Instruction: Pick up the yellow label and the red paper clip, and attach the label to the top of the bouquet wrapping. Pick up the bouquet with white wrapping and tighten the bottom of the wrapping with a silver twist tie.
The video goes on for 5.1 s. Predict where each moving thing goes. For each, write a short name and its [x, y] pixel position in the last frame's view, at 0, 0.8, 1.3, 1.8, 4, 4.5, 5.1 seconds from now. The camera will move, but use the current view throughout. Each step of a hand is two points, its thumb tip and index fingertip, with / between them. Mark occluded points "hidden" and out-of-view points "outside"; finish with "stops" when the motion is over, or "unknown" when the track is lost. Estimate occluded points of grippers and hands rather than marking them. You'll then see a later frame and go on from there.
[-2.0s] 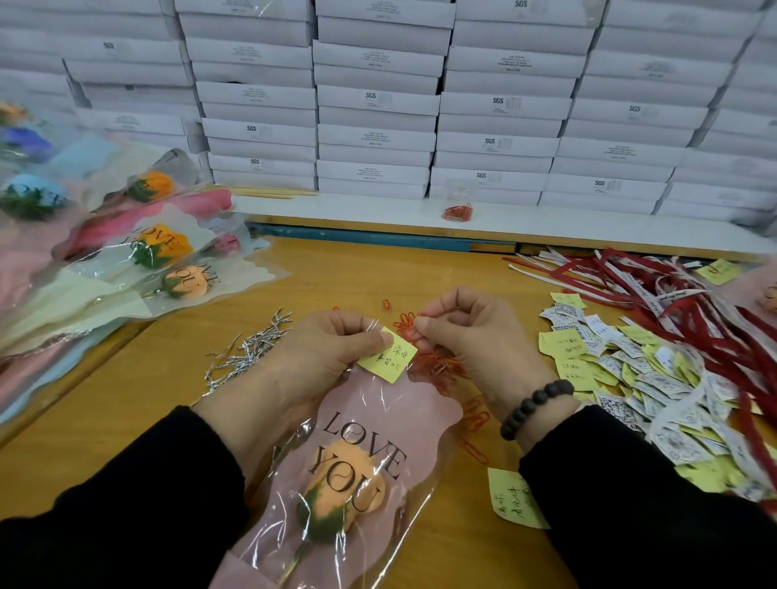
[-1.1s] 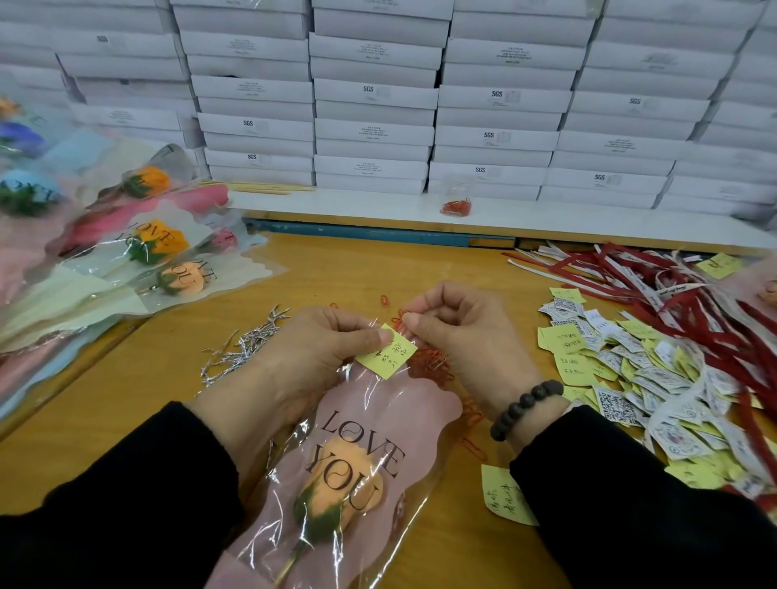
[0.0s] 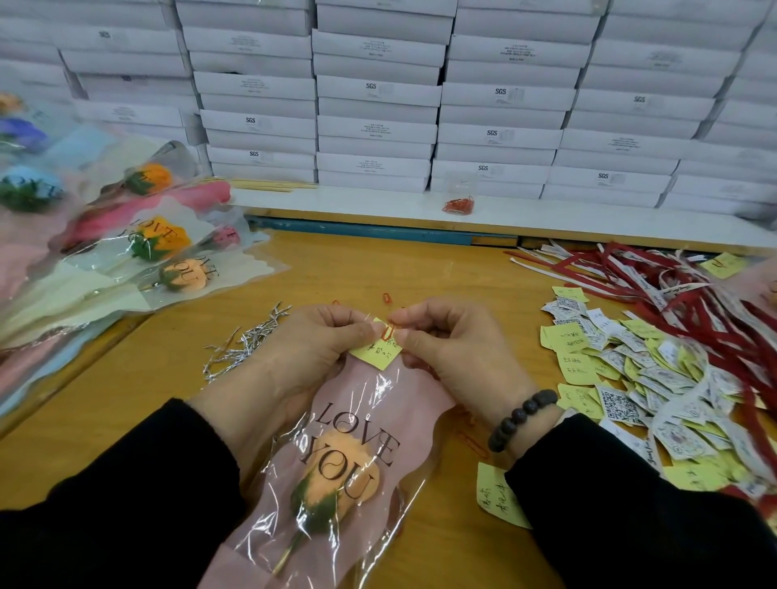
pink-wrapped rose bouquet with red ribbon: [313, 510] [365, 486] [320, 391] [383, 353] hidden hidden hidden
yellow handwritten label: [378, 346] [434, 313] [377, 245] [429, 200] outside stops
red paper clip: [388, 332] [443, 306] [380, 241] [433, 197] hidden hidden hidden
left hand: [386, 332]/[390, 336] [425, 383]/[437, 396] [365, 316]/[378, 327] [405, 356]/[407, 374] unknown
right hand: [388, 332]/[383, 320] [449, 301]/[440, 293] [388, 326]/[413, 385] [429, 295]/[435, 312] unknown

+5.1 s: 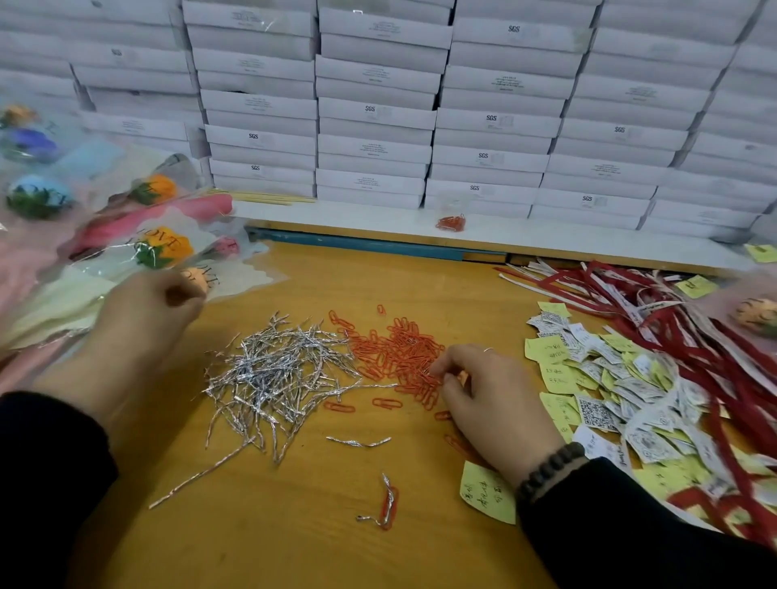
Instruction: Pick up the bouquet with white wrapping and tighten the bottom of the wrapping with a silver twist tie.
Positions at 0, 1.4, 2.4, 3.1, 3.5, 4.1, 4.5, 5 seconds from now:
white-wrapped peach rose bouquet: [75, 313] [122, 293] [408, 336] [444, 376] [428, 368] [424, 364] [420, 367] [412, 368]
left hand: [199, 298]/[205, 296] [113, 284]/[108, 293] [424, 349]/[435, 330] [438, 392]/[428, 406] [424, 399]/[418, 382] [411, 373]/[412, 358] [399, 363]/[402, 363] [410, 373]/[398, 359]
right hand: [446, 366]/[428, 370] [442, 366]/[421, 370] [431, 321]/[420, 336] [467, 334]/[453, 315] [434, 337]/[434, 341] [425, 358]/[428, 351] [428, 350]/[432, 341] [407, 366]/[419, 376]

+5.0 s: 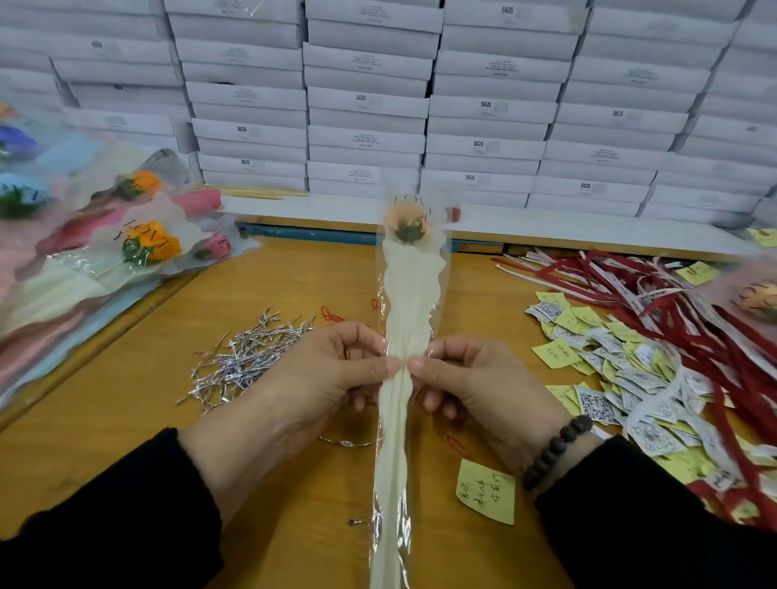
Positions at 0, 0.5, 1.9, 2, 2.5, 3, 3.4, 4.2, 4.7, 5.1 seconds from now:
left hand: [403, 370]/[390, 355] [397, 358]/[396, 358] [406, 362]/[400, 341] [401, 360]/[398, 340] [401, 358]/[405, 352] [404, 352]/[410, 354] [398, 353]/[400, 350] [406, 361]/[408, 359] [422, 367]/[421, 357] [416, 359]/[432, 347]
right hand: [400, 362]/[412, 373] [403, 366]/[406, 366] [407, 356]/[410, 355] [406, 357]/[408, 357] [401, 362]/[401, 357] [399, 362]/[400, 356] [403, 354]/[407, 352] [402, 361]/[408, 359] [405, 358]/[416, 363] [410, 348]/[414, 355]

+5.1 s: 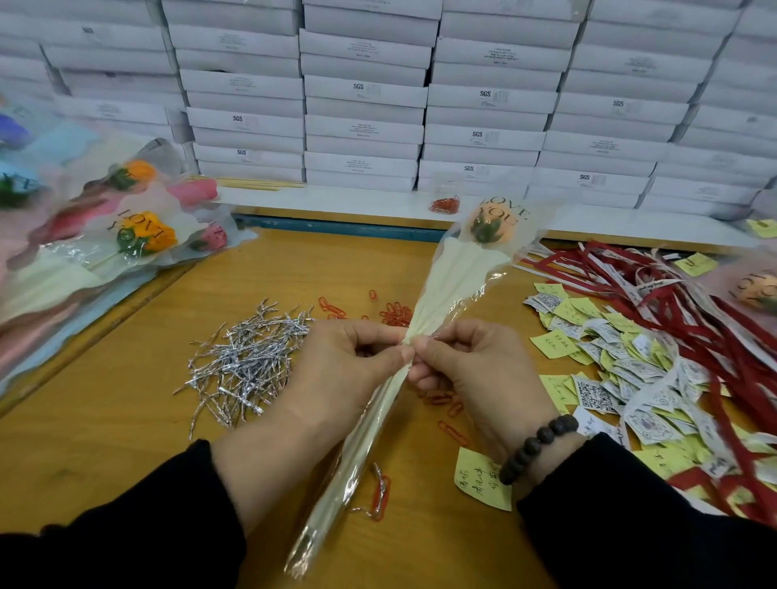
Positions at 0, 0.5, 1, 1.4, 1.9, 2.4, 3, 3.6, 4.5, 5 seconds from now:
white-wrapped peach rose bouquet: [409, 350] [414, 356] [411, 356] [409, 361] [359, 336] [363, 339] [395, 351] stops
silver twist tie: [347, 432] [347, 432] [347, 432] [347, 432] [347, 432] [405, 361] [397, 335] stops
left hand: [415, 349]/[430, 336] [418, 350]/[403, 331] [419, 358]/[417, 360] [416, 366]/[419, 355] [372, 330]/[371, 320] [377, 332]/[378, 329] [409, 350]/[406, 338] [405, 343]/[402, 344] [402, 334]/[406, 337] [399, 333]/[405, 340]
right hand: [408, 338]/[413, 344] [409, 341]/[419, 348] [402, 350]/[406, 349] [400, 345]/[407, 352] [352, 428]/[351, 407] [416, 356]/[420, 366] [399, 336]/[401, 342] [399, 345]/[403, 348] [399, 345]/[391, 343] [404, 343]/[395, 341]

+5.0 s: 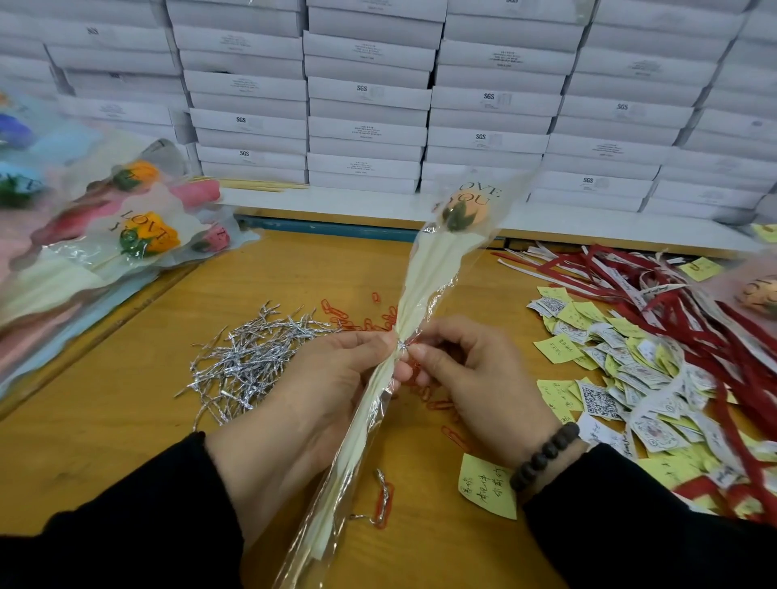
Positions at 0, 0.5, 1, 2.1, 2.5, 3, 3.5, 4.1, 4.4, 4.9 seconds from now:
left hand: [403, 337]/[408, 344] [404, 338]/[417, 348] [409, 338]/[422, 345] [402, 333]/[416, 338] [403, 332]/[417, 339] [405, 337]/[423, 338] [412, 338]/[425, 331] [398, 331]/[415, 328] [407, 337]/[421, 338] [413, 337]/[429, 340]
right hand: [407, 347]/[399, 345] [406, 347]/[398, 343] [407, 337]/[404, 355] [417, 336]/[413, 338] [409, 348]/[408, 336] [410, 346]/[414, 340] [411, 339]/[408, 350] [410, 346]/[401, 338] [416, 345]/[415, 354] [416, 337]/[416, 361]

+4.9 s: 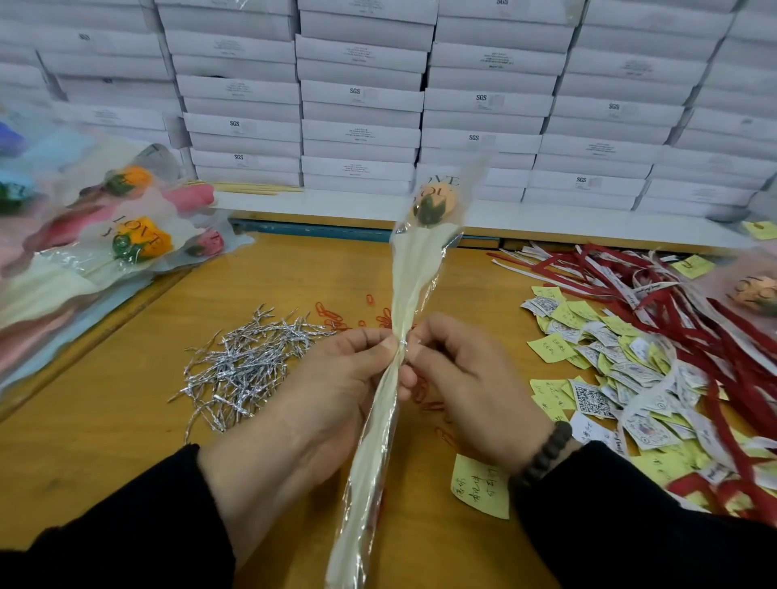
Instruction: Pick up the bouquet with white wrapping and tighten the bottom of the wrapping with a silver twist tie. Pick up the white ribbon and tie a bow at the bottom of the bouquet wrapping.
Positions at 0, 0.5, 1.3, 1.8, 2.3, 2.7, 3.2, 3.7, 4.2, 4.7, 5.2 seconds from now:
white-wrapped peach rose bouquet: [398, 352] [400, 362] [408, 364] [423, 376] [403, 387] [394, 414] [342, 453] [317, 463] [335, 443] [375, 409] [371, 375]
silver twist tie: [402, 347] [404, 358] [410, 363] [424, 379] [396, 399] [381, 437] [293, 535] [247, 562] [271, 532] hidden hidden
left hand: [405, 339]/[421, 341] [408, 349]/[417, 351] [415, 356]/[420, 360] [431, 376]/[431, 375] [432, 379]/[422, 380] [433, 386]/[430, 402] [399, 417]/[414, 402] [391, 358]/[405, 373] [403, 375]/[413, 391] [392, 423]/[398, 431] [399, 373]/[397, 379]
right hand: [408, 339]/[407, 362] [398, 351]/[412, 376] [420, 311]/[423, 344] [447, 305]/[454, 320] [418, 324]/[415, 337] [432, 320]/[426, 325] [433, 304]/[428, 328] [405, 323]/[417, 335] [413, 311]/[425, 333] [507, 280]/[525, 302] [659, 334]/[689, 346]

